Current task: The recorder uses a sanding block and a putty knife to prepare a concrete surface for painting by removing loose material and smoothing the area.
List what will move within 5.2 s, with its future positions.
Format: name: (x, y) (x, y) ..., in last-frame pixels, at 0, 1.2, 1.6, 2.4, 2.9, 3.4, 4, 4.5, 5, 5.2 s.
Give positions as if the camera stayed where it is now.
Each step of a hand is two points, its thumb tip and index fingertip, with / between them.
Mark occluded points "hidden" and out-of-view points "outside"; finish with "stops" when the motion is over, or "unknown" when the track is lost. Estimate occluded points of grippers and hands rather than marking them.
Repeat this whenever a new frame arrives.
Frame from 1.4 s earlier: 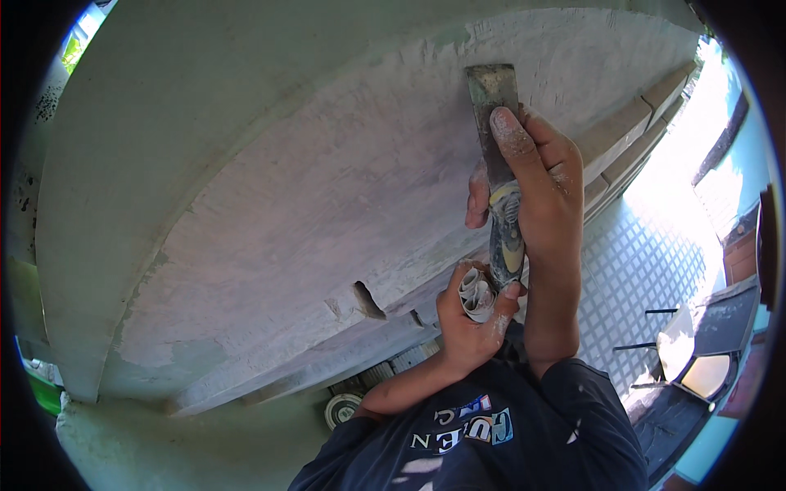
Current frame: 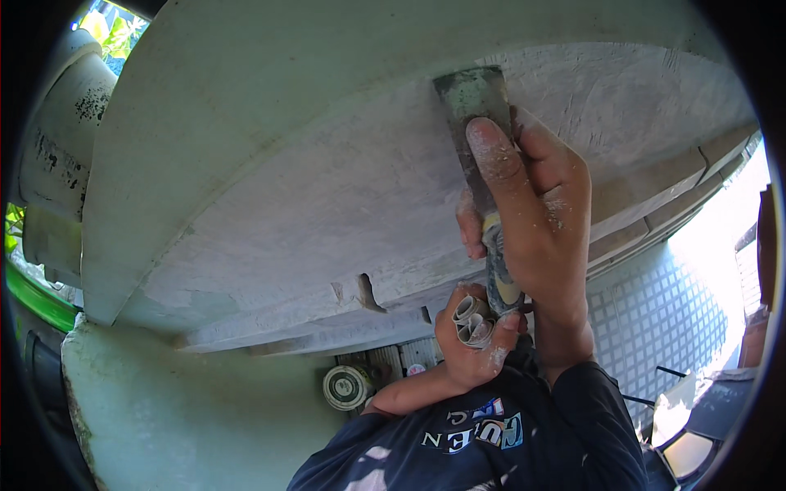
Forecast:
metal putty knife: (486, 196) (470, 213) (469, 215) (468, 209) (461, 186) (462, 192) (442, 206) (459, 184) (468, 203) (475, 192)
rolled-up sandpaper: (473, 322) (474, 330) (474, 328) (475, 325) (470, 318) (475, 316) (466, 328) (454, 314) (460, 319) (468, 315)
left hand: (510, 311)/(495, 304) (510, 320)/(494, 313) (513, 317)/(496, 309) (513, 316)/(497, 307) (501, 313)/(483, 294) (511, 317)/(488, 274) (496, 329)/(477, 280) (497, 325)/(475, 274) (496, 324)/(479, 279) (506, 323)/(489, 273)
right hand: (479, 138)/(463, 166) (454, 159)/(437, 194) (453, 158)/(436, 198) (452, 154)/(435, 194) (459, 195)/(481, 140) (448, 220)/(462, 128) (432, 224)/(426, 140) (431, 202)/(440, 106) (446, 220)/(477, 131) (449, 211)/(470, 116)

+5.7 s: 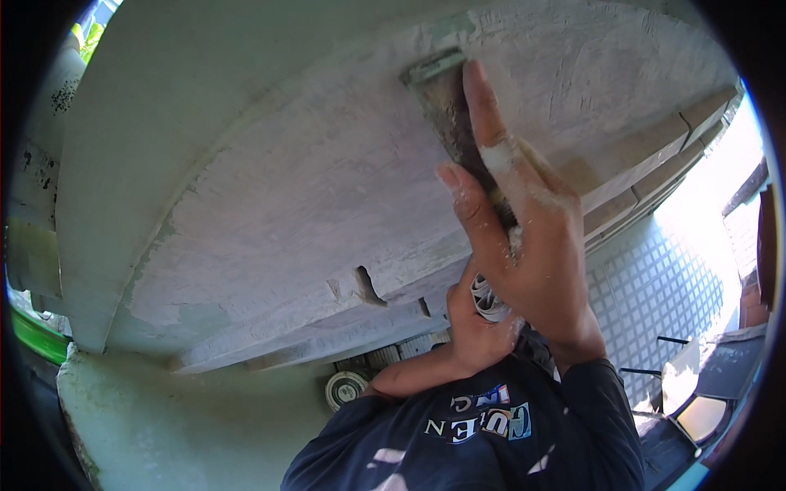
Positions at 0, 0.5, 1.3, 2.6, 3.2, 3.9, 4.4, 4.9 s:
metal putty knife: (480, 172) (473, 152) (473, 174) (466, 171) (463, 173) (470, 162) (464, 185) (474, 193)
rolled-up sandpaper: (488, 298) (483, 291) (483, 302) (475, 299) (475, 302) (476, 296) (466, 307) (473, 311)
left hand: (528, 301)/(503, 255) (521, 291)/(490, 245) (525, 299)/(493, 246) (518, 297)/(487, 247) (514, 297)/(481, 244) (515, 298)/(483, 249) (508, 302)/(479, 253) (515, 310)/(488, 261)
right hand: (454, 184)/(465, 82) (444, 173)/(450, 67) (444, 181)/(445, 77) (432, 178)/(437, 72) (428, 181)/(434, 76) (433, 178)/(438, 73) (430, 188)/(445, 81) (439, 195)/(460, 77)

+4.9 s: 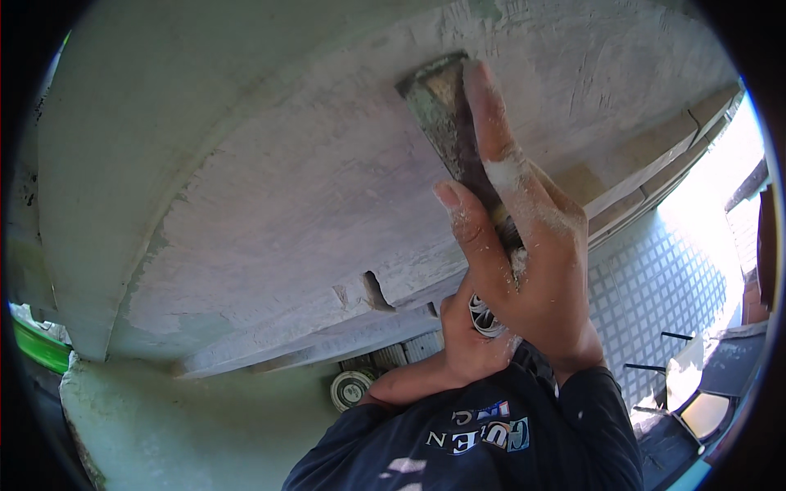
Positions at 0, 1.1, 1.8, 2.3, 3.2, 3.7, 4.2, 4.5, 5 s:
metal putty knife: (488, 196) (488, 166) (492, 173) (497, 163) (495, 177) (496, 162) (492, 178) (498, 185) (499, 180)
rolled-up sandpaper: (484, 315) (485, 303) (485, 302) (493, 300) (492, 305) (496, 298) (489, 303) (494, 302) (496, 300)
left hand: (526, 315)/(499, 264) (529, 311)/(504, 255) (531, 305)/(505, 246) (532, 303)/(507, 248) (528, 299)/(505, 247) (533, 297)/(515, 248) (529, 301)/(507, 253) (531, 302)/(510, 255) (537, 301)/(513, 249)
right hand: (453, 201)/(479, 74) (454, 188)/(462, 69) (460, 177)/(471, 61) (461, 177)/(472, 64) (455, 174)/(464, 66) (467, 171)/(476, 62) (462, 185)/(479, 77) (466, 187)/(483, 79) (469, 184)/(481, 75)

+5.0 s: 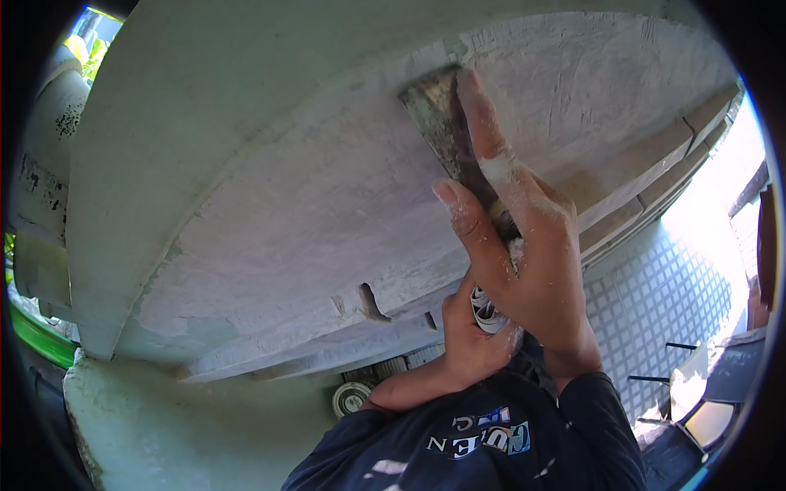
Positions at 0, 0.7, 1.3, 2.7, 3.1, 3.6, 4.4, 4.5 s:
metal putty knife: (485, 195) (487, 192) (489, 190) (488, 178) (482, 195) (483, 180) (487, 194) (485, 199)
right hand: (452, 201)/(460, 97) (449, 192)/(459, 91) (451, 193)/(454, 86) (463, 193)/(475, 84) (452, 204)/(455, 96) (453, 192)/(460, 81) (456, 200)/(462, 86) (455, 203)/(456, 93)

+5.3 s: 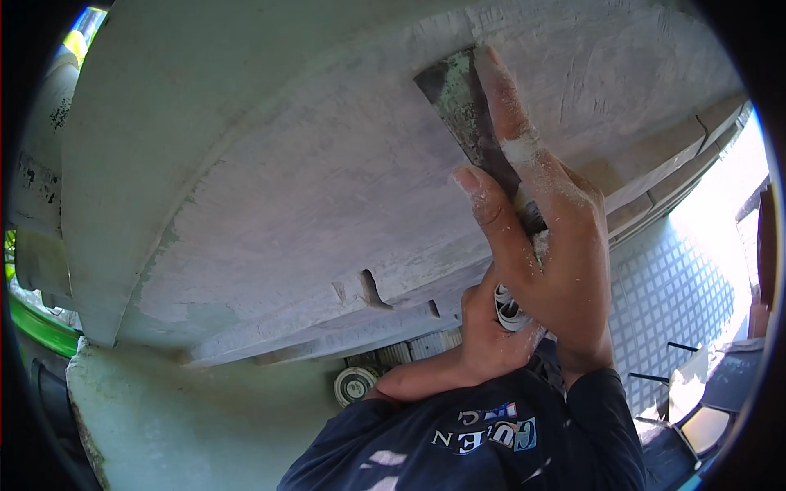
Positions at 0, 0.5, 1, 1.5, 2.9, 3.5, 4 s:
metal putty knife: (506, 179) (501, 167) (496, 183) (493, 186) (500, 162) (501, 157) (503, 178)
rolled-up sandpaper: (510, 308) (500, 298) (496, 297) (496, 305) (498, 294) (500, 291) (500, 299)
left hand: (545, 312)/(524, 258) (534, 297)/(509, 246) (536, 299)/(514, 250) (532, 303)/(513, 255) (538, 300)/(519, 248) stops
right hand: (472, 189)/(480, 86) (460, 177)/(472, 73) (463, 192)/(478, 86) (459, 189)/(474, 76) (466, 176)/(467, 68) (466, 174)/(472, 75) (469, 173)/(481, 74)

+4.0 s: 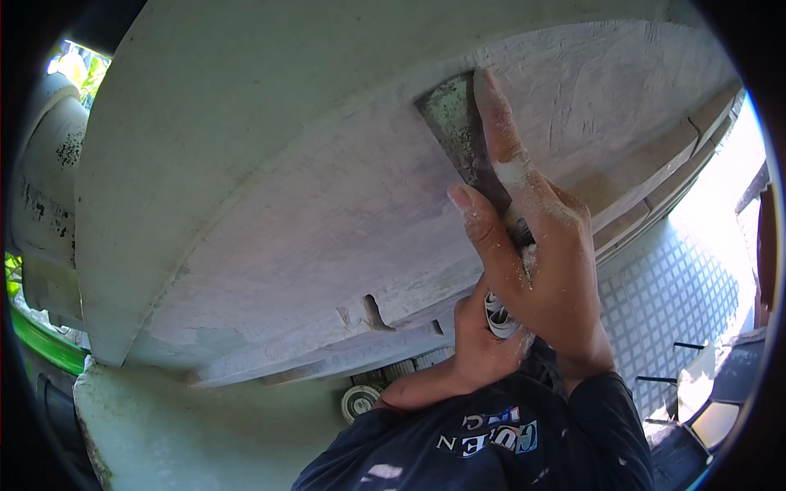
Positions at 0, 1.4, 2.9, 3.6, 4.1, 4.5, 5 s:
metal putty knife: (499, 200) (510, 184) (486, 213) (477, 210) (447, 227) (452, 233) (438, 234)
rolled-up sandpaper: (500, 315) (505, 308) (493, 329) (480, 329) (464, 333) (462, 338) (457, 345)
left hand: (539, 315)/(518, 264) (541, 311)/(522, 257) (530, 319)/(510, 302) (519, 319)/(502, 303) (502, 330)/(474, 300) (501, 337)/(475, 305) (486, 329)/(463, 319)
right hand: (465, 200)/(474, 101) (472, 194)/(478, 97) (462, 145)/(454, 167) (460, 136)/(457, 172) (423, 257)/(440, 178) (416, 267)/(445, 172) (439, 277)/(432, 232)

